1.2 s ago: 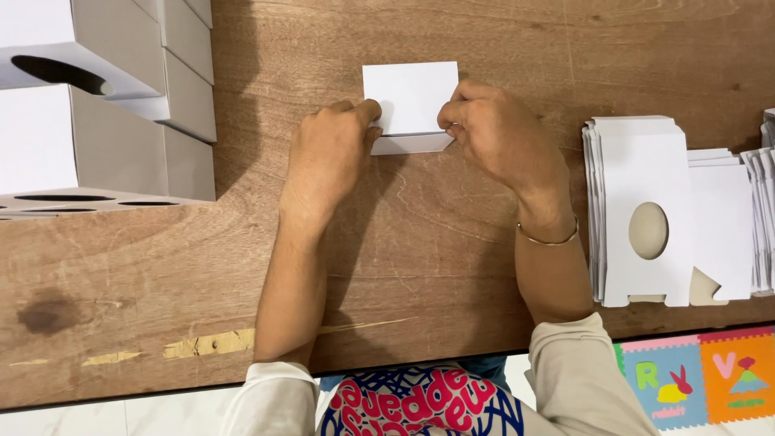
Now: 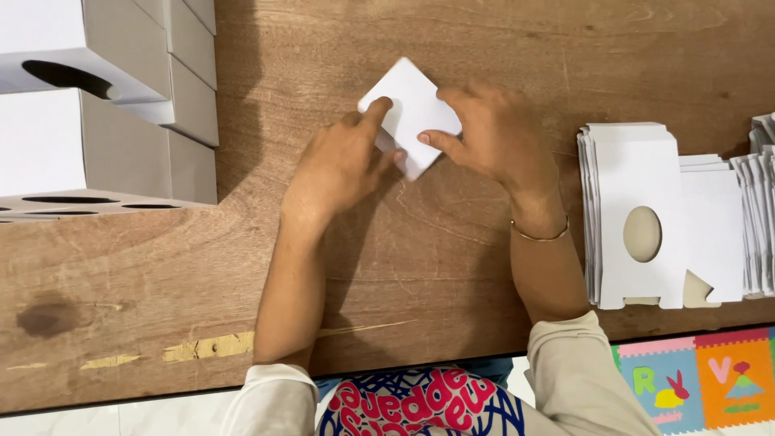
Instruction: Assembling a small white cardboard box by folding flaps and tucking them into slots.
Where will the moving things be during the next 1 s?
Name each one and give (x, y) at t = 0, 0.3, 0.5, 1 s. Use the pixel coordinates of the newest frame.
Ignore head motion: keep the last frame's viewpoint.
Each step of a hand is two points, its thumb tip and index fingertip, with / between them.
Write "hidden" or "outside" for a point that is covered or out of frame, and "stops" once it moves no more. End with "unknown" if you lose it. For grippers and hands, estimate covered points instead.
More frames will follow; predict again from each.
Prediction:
small white cardboard box: (409, 117) (408, 122) (409, 126) (398, 132)
left hand: (401, 152)/(388, 104) (415, 196)/(399, 103) (404, 192)/(396, 111) (370, 175)/(378, 102)
right hand: (419, 137)/(443, 101) (417, 172)/(423, 168) (430, 144)/(427, 126) (422, 169)/(429, 105)

